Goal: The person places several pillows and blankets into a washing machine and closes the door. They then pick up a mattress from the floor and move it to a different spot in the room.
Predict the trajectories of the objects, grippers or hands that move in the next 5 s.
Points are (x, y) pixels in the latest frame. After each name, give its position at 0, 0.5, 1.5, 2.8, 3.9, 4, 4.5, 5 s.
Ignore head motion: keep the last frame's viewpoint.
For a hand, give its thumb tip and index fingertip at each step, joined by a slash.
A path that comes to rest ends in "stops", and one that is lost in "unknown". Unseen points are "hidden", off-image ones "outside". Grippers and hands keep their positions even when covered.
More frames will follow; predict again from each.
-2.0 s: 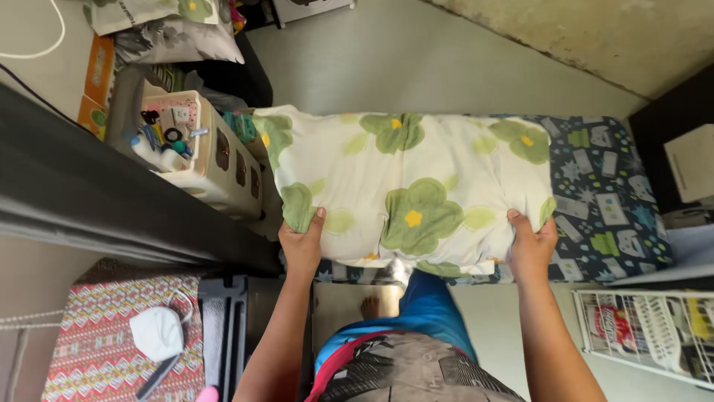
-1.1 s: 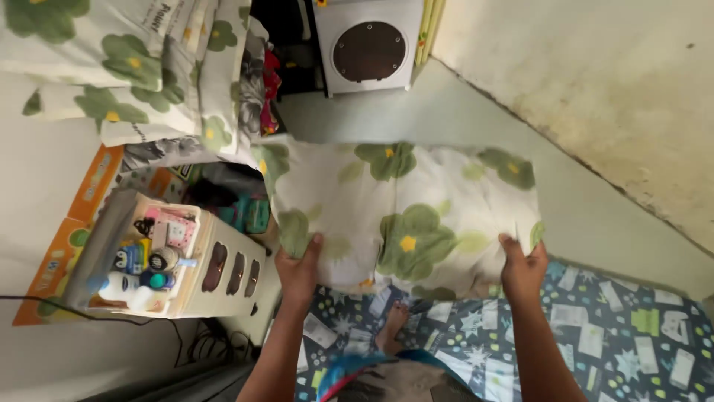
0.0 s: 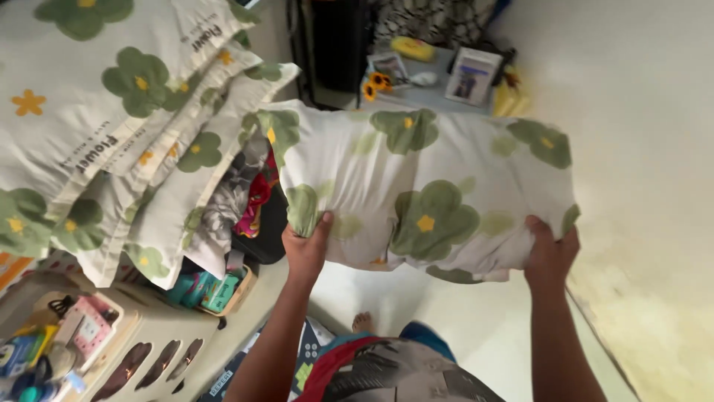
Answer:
white pillow with green flowers and leaves: (422, 192) (355, 116) outside (76, 47) (76, 47) (76, 47) hidden hidden
left hand: (327, 215)/(325, 219) (299, 190)/(288, 193) outside (83, 95)/(43, 79) (319, 69)/(313, 56) (339, 75)/(334, 63) (381, 114)/(378, 108) (389, 149)/(385, 142)
right hand: (533, 220)/(545, 207) (476, 84)/(476, 59) outside (170, 19)/outside (371, 88)/(372, 84) (387, 91)/(389, 90) (416, 126)/(416, 126) (413, 148)/(415, 139)

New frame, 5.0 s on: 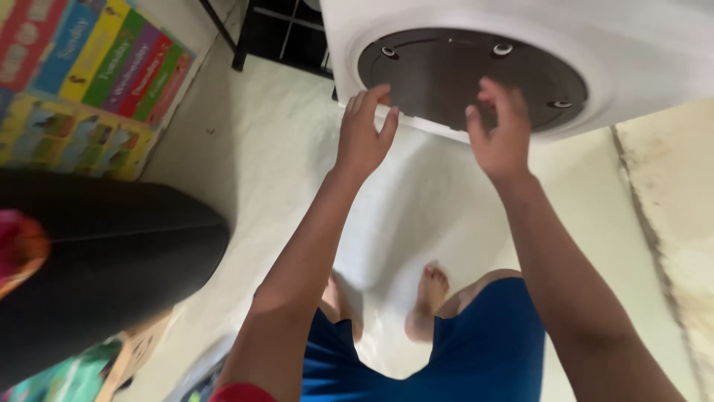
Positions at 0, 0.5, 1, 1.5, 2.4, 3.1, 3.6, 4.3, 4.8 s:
round tinted washing machine door: (471, 80) (471, 80) (467, 81) (468, 80) (469, 55) (473, 65) (467, 90) (441, 124) (425, 204)
left hand: (396, 111)/(388, 86) (404, 91)/(383, 54) (395, 90)/(385, 50) (393, 88)/(387, 52) (387, 100)/(380, 85) (400, 96)/(380, 74) (399, 88)/(385, 51) (372, 94)/(378, 90) (411, 118)/(409, 117)
right hand: (472, 109)/(482, 82) (470, 105)/(490, 71) (469, 93)/(486, 63) (508, 111)/(517, 102) (488, 136)/(499, 119) (492, 130)/(504, 118) (511, 104)/(542, 69) (496, 139)/(515, 130) (435, 249)/(443, 222)

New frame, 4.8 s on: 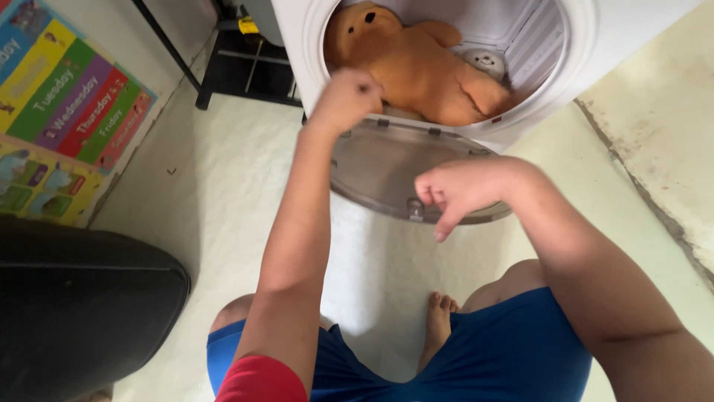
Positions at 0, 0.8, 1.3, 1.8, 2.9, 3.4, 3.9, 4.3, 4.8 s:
round tinted washing machine door: (413, 173) (386, 203) stops
left hand: (381, 91)/(380, 94) (365, 153)/(360, 152) outside unknown
right hand: (437, 236)/(440, 202) (378, 143)/(384, 137) (249, 3)/outside unknown

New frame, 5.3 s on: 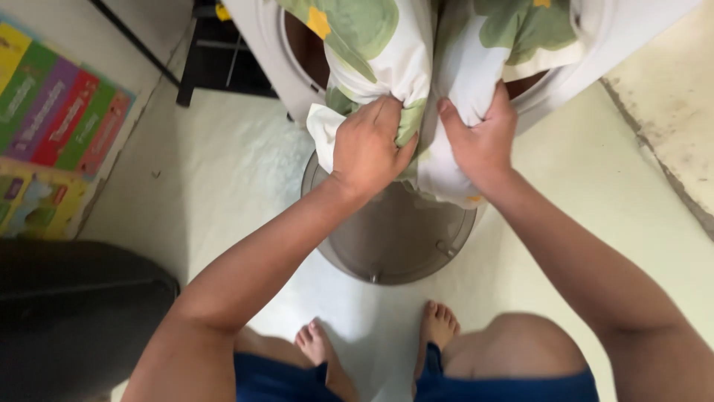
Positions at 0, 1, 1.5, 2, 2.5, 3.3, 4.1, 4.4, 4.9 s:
white pillow with green flowers and leaves: (430, 78) (411, 31) (411, 28) (404, 23) hidden hidden hidden hidden hidden
left hand: (413, 135)/(400, 107) (375, 55)/(350, 15) (358, 83)/(328, 59) (344, 109)/(339, 73) (261, 132)/(234, 85) unknown
right hand: (444, 101)/(467, 75) (439, 64)/(480, 31) (450, 77)/(475, 46) (451, 86)/(480, 54) (386, 129)/(383, 80) unknown

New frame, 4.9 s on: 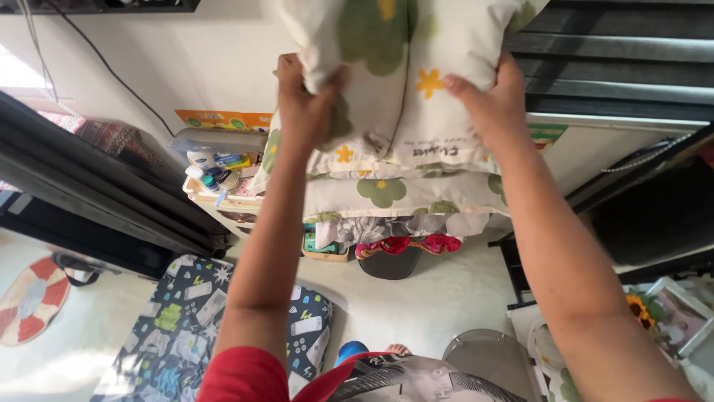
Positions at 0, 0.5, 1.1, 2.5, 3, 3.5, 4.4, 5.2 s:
floral pillow with lettered border: (402, 73) (613, 163) (656, 378) (577, 395) (588, 379) (586, 376) (590, 378) (561, 372)
left hand: (339, 72)/(325, 59) (540, 239)/(546, 201) (605, 383)/(606, 352) (540, 368)/(557, 364) (582, 330)/(592, 330) (589, 353)/(596, 325) (560, 346)/(572, 331) (485, 304)/(482, 294)
right hand: (447, 81)/(467, 49) (584, 232)/(655, 203) outside (545, 395)/(564, 400) outside (603, 393)/outside (585, 396)/(601, 399) (519, 343)/(526, 333)

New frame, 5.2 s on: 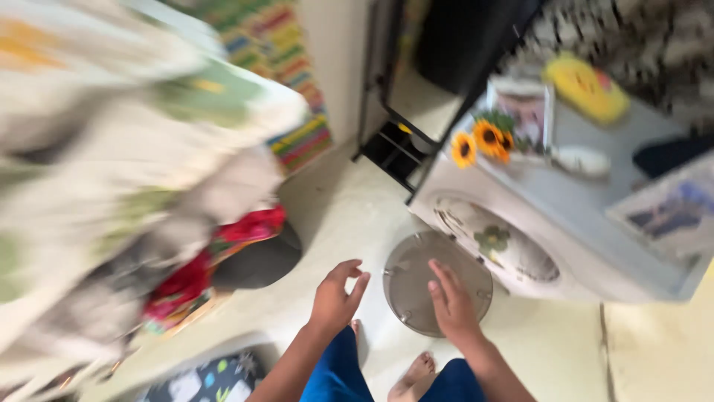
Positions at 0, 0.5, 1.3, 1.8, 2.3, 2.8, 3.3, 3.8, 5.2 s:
small floral pillow with Flower print: (78, 61) (78, 61) outside outside outside (501, 165) (454, 311) (464, 268) (498, 208)
left hand: (366, 274)/(358, 260) (5, 316)/(4, 306) outside outside outside (443, 255)/(397, 196) (403, 257)/(407, 273) (431, 281)/(422, 251) (486, 176)/(483, 165)
right hand: (432, 284)/(431, 263) (258, 211)/(252, 166) outside outside (149, 25)/outside (600, 284)/(604, 268) (509, 362)/(540, 339) (497, 312)/(500, 297) (548, 226)/(561, 222)

